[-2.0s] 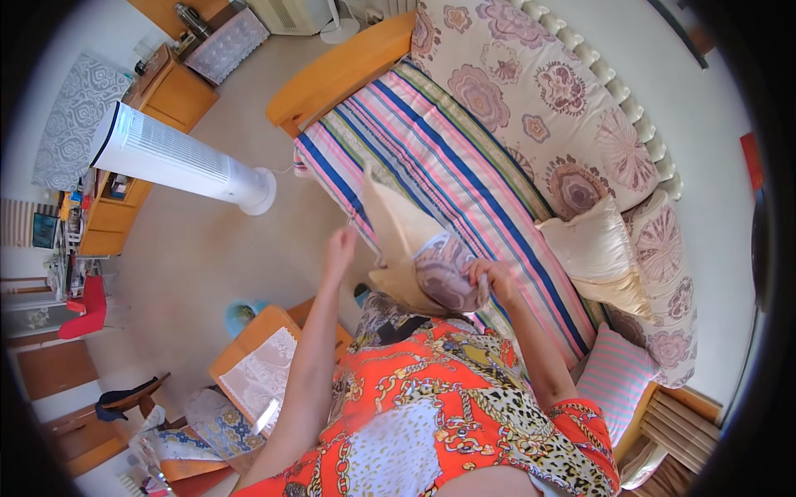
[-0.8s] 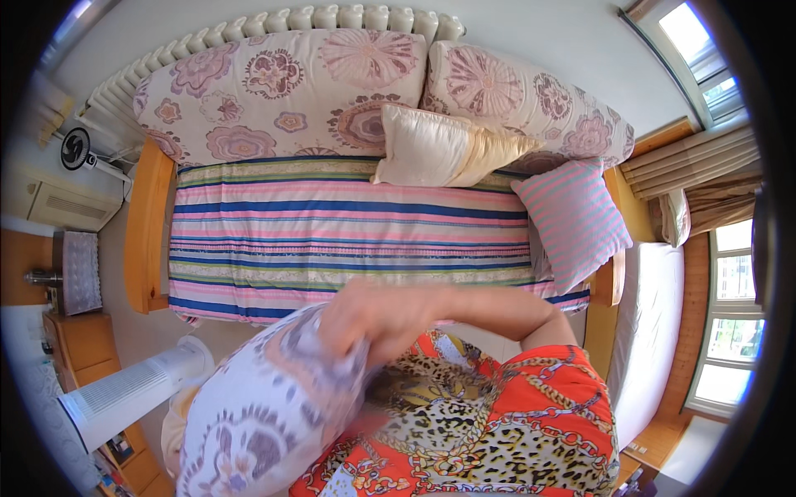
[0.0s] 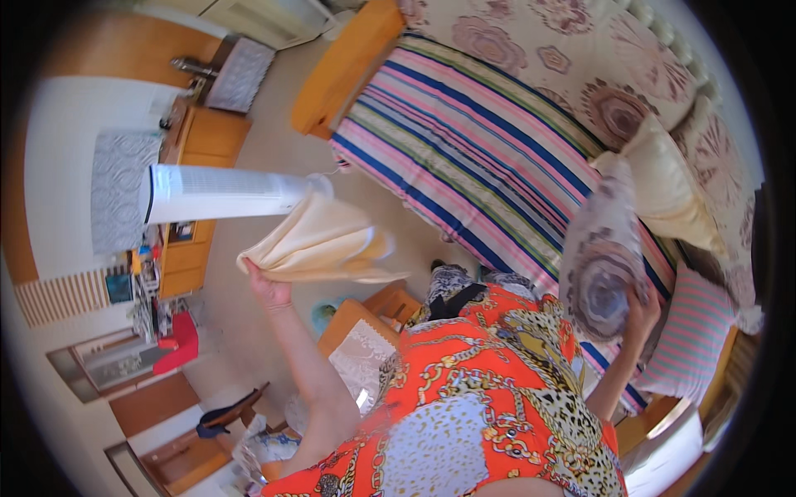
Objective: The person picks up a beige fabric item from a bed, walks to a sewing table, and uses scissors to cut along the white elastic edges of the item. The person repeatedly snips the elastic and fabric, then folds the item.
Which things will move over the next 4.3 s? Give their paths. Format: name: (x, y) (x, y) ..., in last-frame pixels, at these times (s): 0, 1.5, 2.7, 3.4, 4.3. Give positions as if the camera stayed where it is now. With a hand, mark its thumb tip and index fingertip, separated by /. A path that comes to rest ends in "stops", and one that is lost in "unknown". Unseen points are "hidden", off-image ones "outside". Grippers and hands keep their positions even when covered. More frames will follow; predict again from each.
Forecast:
beige zippered cushion cover: (317, 242) (366, 289) (293, 323) (270, 340) (267, 311)
floral cushion insert: (603, 261) (644, 260) stops
cream satin pillow: (665, 186) (652, 206) (648, 188) stops
left hand: (240, 261)/(260, 243) (260, 305)/(285, 289) (209, 372)/(215, 358) (282, 380)/(287, 384) (322, 339)/(334, 340)
right hand: (631, 287)/(637, 285) (618, 233)/(619, 224) (347, 236)/(347, 234) (248, 381)/(240, 389) (205, 270)/(210, 275)

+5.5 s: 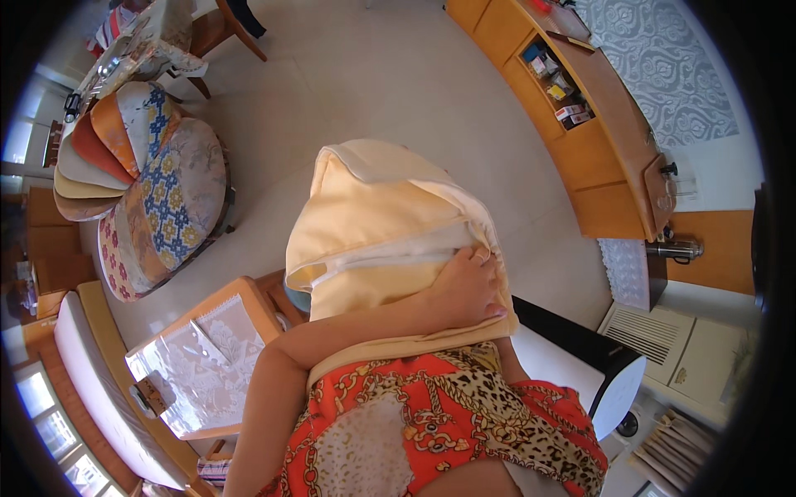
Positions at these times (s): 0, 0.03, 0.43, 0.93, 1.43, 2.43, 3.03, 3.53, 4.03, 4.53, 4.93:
beige zippered cushion cover: (392, 248) (396, 234) (447, 129) (418, 34) outside outside outside outside outside outside outside
left hand: (504, 309)/(496, 275) (507, 297)/(496, 264) (528, 163)/(533, 151) (405, 21)/(394, 23) outside outside (267, 23)/(250, 14) (255, 4)/(229, 10) outside outside outside

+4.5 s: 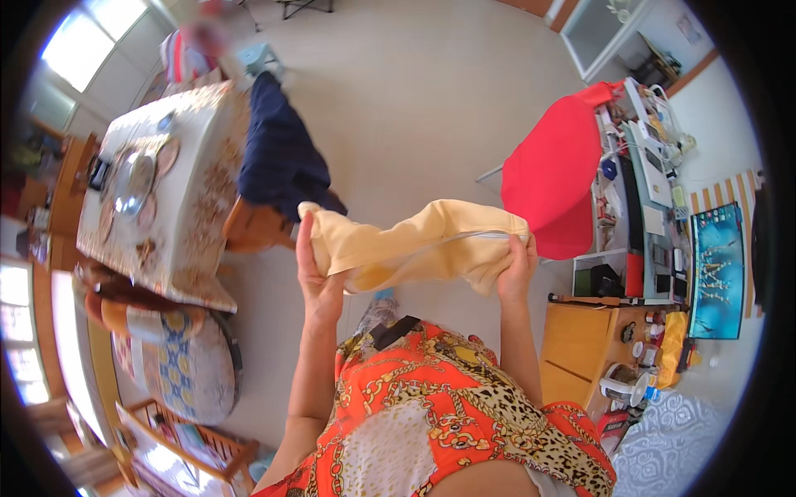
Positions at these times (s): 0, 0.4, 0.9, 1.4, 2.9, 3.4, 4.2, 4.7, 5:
beige zippered cushion cover: (417, 246) (453, 136) (473, 45) outside outside (609, 21) (654, 62) (665, 70) (662, 69)
left hand: (352, 255)/(303, 212) (370, 121)/(346, 99) (397, 27)/(391, 25) outside outside (605, 17)/(608, 22) (651, 51)/(655, 51) stops
right hand: (517, 233)/(512, 227) (561, 155)/(549, 146) (550, 67)/(542, 60) (527, 24)/(535, 24) (580, 7)/(578, 7) (609, 21)/(612, 22) (659, 82)/(660, 81) (678, 97)/(679, 99) (676, 93)/(677, 94)

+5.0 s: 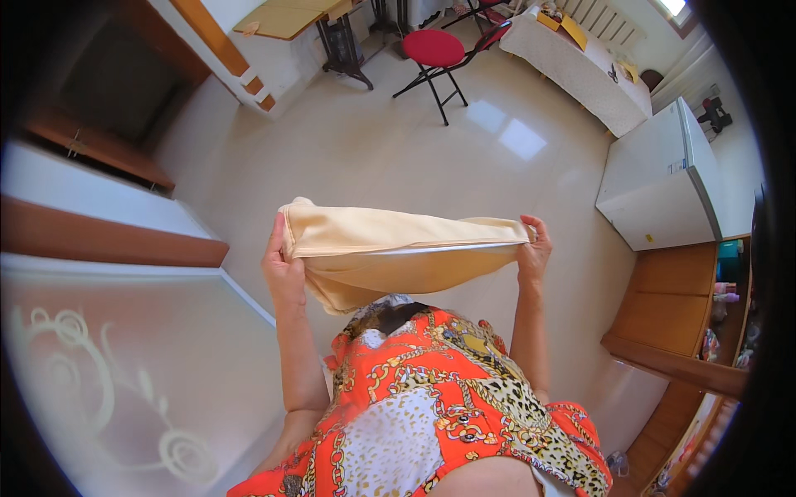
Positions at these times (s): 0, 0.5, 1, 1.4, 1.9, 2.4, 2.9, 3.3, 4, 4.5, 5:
beige zippered cushion cover: (398, 251) (368, 103) outside outside outside (311, 4) outside (322, 0) outside stops
left hand: (302, 245)/(283, 211) (289, 98)/(274, 81) (286, 6)/outside outside (290, 5)/(281, 0) (305, 16)/(292, 15) (298, 15)/(288, 13) (290, 19)/(283, 16) outside outside/(321, 2) outside
right hand: (515, 227)/(521, 218) (466, 112)/(467, 107) (430, 2)/(431, 0) outside (344, 5)/(344, 4) outside outside outside outside outside outside

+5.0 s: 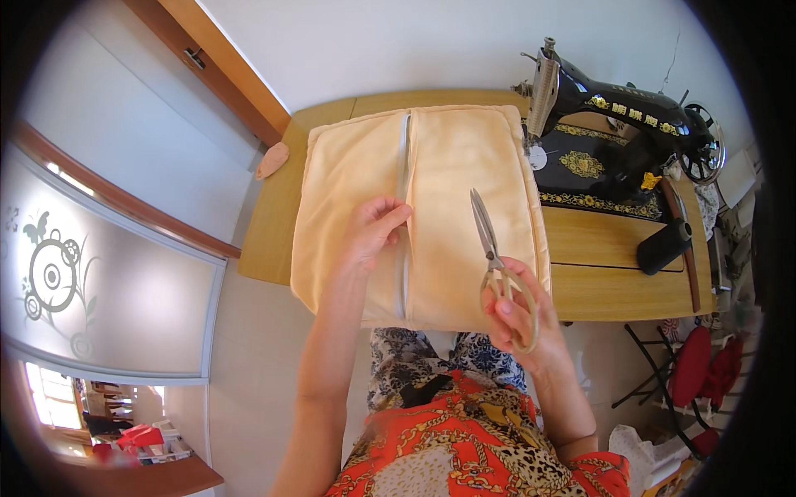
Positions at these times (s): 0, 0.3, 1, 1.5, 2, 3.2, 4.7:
beige zippered cushion cover: (417, 217) (415, 216) (428, 221) (456, 224) (457, 223) (447, 224) (442, 228)
scissors with beige handles: (498, 273) (475, 276) (527, 308) (519, 323) (514, 319) (563, 302) (608, 251)
left hand: (408, 208)/(406, 212) (405, 209)/(401, 211) (497, 232)/(501, 209) (523, 246)/(523, 220) (517, 247)/(518, 222) (503, 257)/(504, 235) (455, 256)/(443, 216)
right hand: (504, 297)/(494, 267) (502, 273)/(463, 266) (541, 328)/(513, 290) (527, 337)/(505, 315) (525, 332)/(497, 311) (569, 315)/(554, 284) (513, 234)/(519, 239)

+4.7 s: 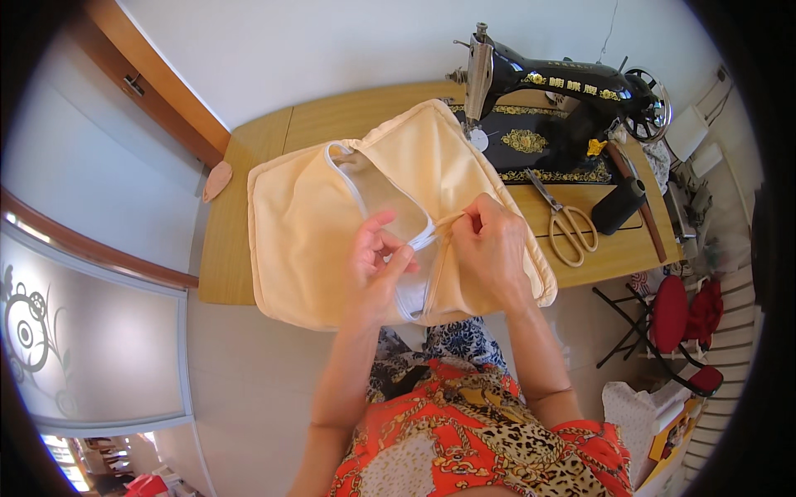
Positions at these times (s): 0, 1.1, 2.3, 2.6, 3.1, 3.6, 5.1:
scissors with beige handles: (562, 220) (562, 220) (449, 303) (445, 300) (446, 301) (424, 230) (462, 203)
left hand: (410, 249)/(391, 212) (403, 251)/(419, 255) (384, 264)/(398, 241) (384, 269)/(399, 243) (386, 270)/(402, 237) (382, 259)/(400, 258) (382, 233)/(394, 240)
right hand: (464, 218)/(471, 223) (471, 239)/(473, 235) (462, 328)/(433, 308) (461, 325)/(430, 306) (456, 325)/(433, 307) (433, 242)/(427, 208) (449, 215)/(458, 196)

